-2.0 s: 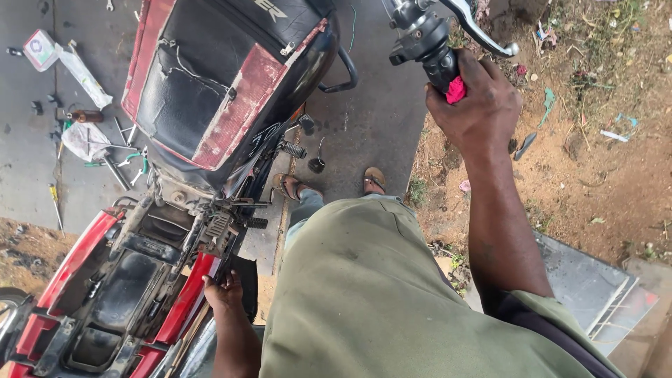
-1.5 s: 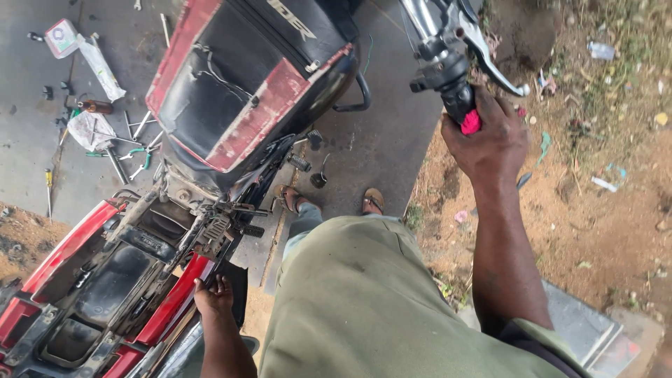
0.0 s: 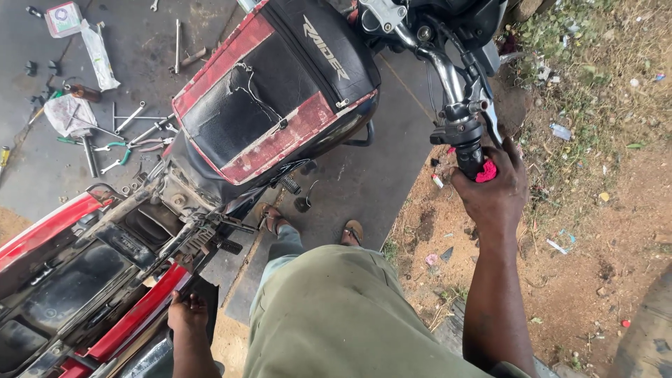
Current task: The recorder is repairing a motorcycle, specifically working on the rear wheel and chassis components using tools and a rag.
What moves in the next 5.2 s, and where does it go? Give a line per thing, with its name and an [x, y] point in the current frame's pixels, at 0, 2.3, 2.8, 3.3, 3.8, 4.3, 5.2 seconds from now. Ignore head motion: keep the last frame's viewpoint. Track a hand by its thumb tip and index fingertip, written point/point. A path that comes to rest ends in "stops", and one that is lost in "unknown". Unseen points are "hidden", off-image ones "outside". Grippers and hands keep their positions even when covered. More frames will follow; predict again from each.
red and black motorcycle: [226, 163] [278, 153] [251, 162] [233, 160] [208, 162] [206, 179] [199, 191]
pink rag: [486, 171] hidden [486, 194] [478, 184] [479, 173] [463, 155] [459, 151]
right hand: [458, 175]/[485, 152] [494, 152]/[491, 142] [465, 197]/[467, 180] [459, 175]/[482, 167] [470, 174]/[482, 169] [454, 160]/[471, 155] [450, 160]/[469, 149]

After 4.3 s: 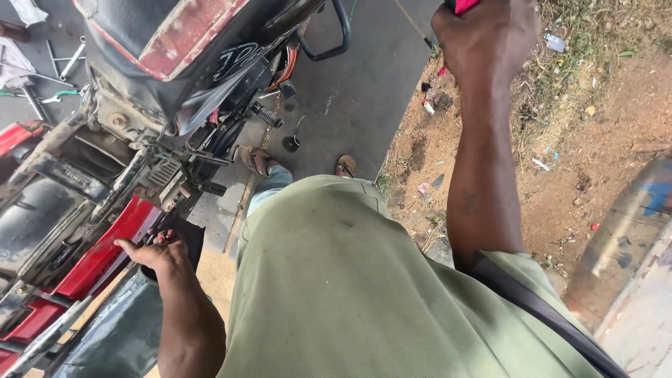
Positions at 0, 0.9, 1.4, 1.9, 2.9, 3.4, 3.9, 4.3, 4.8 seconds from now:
red and black motorcycle: [152, 73] [146, 89] [153, 86] [95, 55] [107, 53] [137, 55] [106, 67] [118, 51] [134, 51]
pink rag: [465, 5] [461, 1] hidden hidden [479, 27] outside outside [510, 1] [489, 23]
left hand: [109, 242]/[141, 231] [110, 241]/[137, 230] [112, 236]/[144, 226] [87, 214]/[120, 208] [89, 201]/[109, 201] [58, 160]/[78, 171] [84, 200]/[107, 203] [108, 221]/[130, 218] [102, 219]/[126, 202]
right hand: [454, 16]/[476, 3] [449, 17]/outside [441, 3]/[465, 5] outside outside unknown

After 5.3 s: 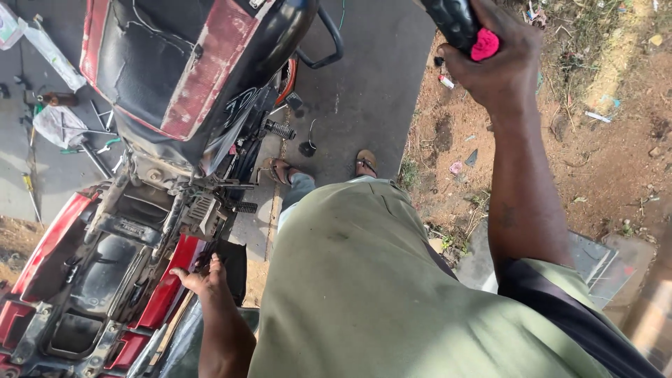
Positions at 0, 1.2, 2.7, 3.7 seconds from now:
pink rag: [484, 44] [477, 55] [388, 12] outside
left hand: [164, 268]/[182, 249] [165, 268]/[185, 253] [163, 265]/[186, 251] [186, 252]/[200, 250]
right hand: [451, 51]/outside [443, 65]/[460, 15] outside [347, 14]/outside

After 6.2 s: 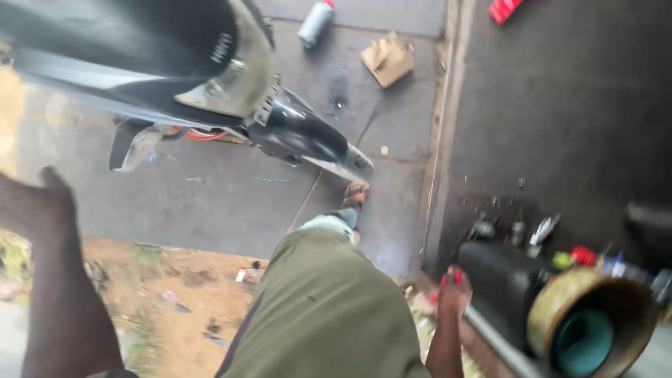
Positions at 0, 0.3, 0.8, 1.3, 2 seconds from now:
pink rag: [439, 294] [494, 295] [529, 180] [427, 102] [334, 153]
left hand: [66, 185]/[6, 179] [220, 200]/[190, 195] [336, 194]/[309, 189] [365, 123]/[356, 112] [320, 128]/[317, 124]
right hand: [448, 276]/[451, 267] [503, 271]/[496, 274] [530, 163]/[540, 174] [433, 99]/[429, 99] [337, 153]/[336, 150]

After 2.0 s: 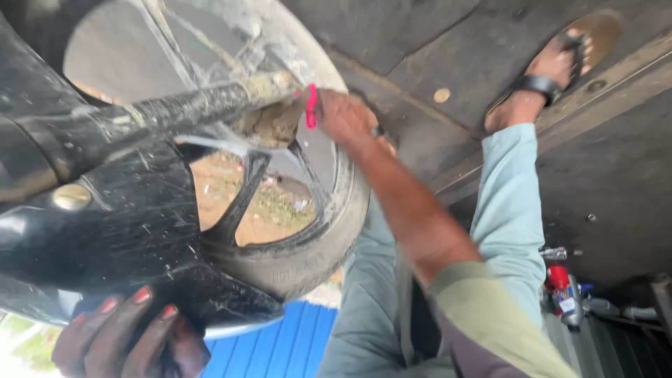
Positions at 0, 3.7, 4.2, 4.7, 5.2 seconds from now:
pink rag: [312, 106] [327, 91] [303, 125] [298, 119] [295, 120]
motorcycle front wheel: [226, 131] [216, 93] [211, 114] [211, 106] [211, 106]
left hand: [180, 321]/[168, 313] [141, 296]/[113, 273] [277, 93]/[258, 29] [277, 87]/[256, 52] [281, 94]/[254, 52]
right hand: [317, 109]/[320, 98] [321, 69]/[335, 77] [288, 92]/[283, 86] [292, 80]/[289, 75] [281, 93]/[284, 89]

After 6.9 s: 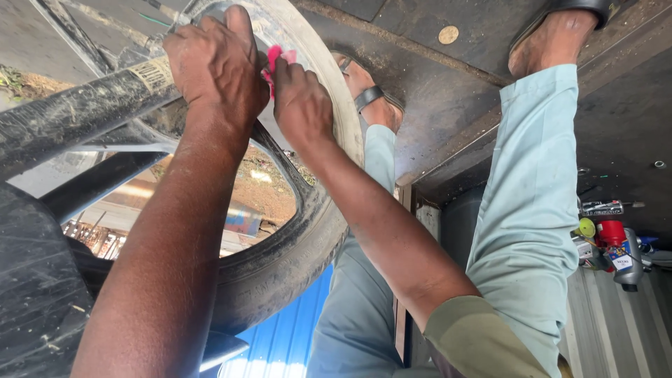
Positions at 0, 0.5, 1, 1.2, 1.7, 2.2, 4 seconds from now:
pink rag: [277, 61] [280, 74] [310, 77] [326, 127] [665, 161] hidden hidden
motorcycle front wheel: [178, 116] [178, 116] [178, 116] [171, 120] [177, 134] [177, 134] hidden
left hand: [259, 70]/[222, 38] [256, 70]/[224, 40] [252, 71]/[219, 28] [252, 73]/outside [649, 367]/[647, 277] unknown
right hand: [275, 78]/[275, 68] [290, 89]/[292, 66] [347, 52]/[349, 60] [339, 119]/[331, 114] [621, 179]/outside unknown

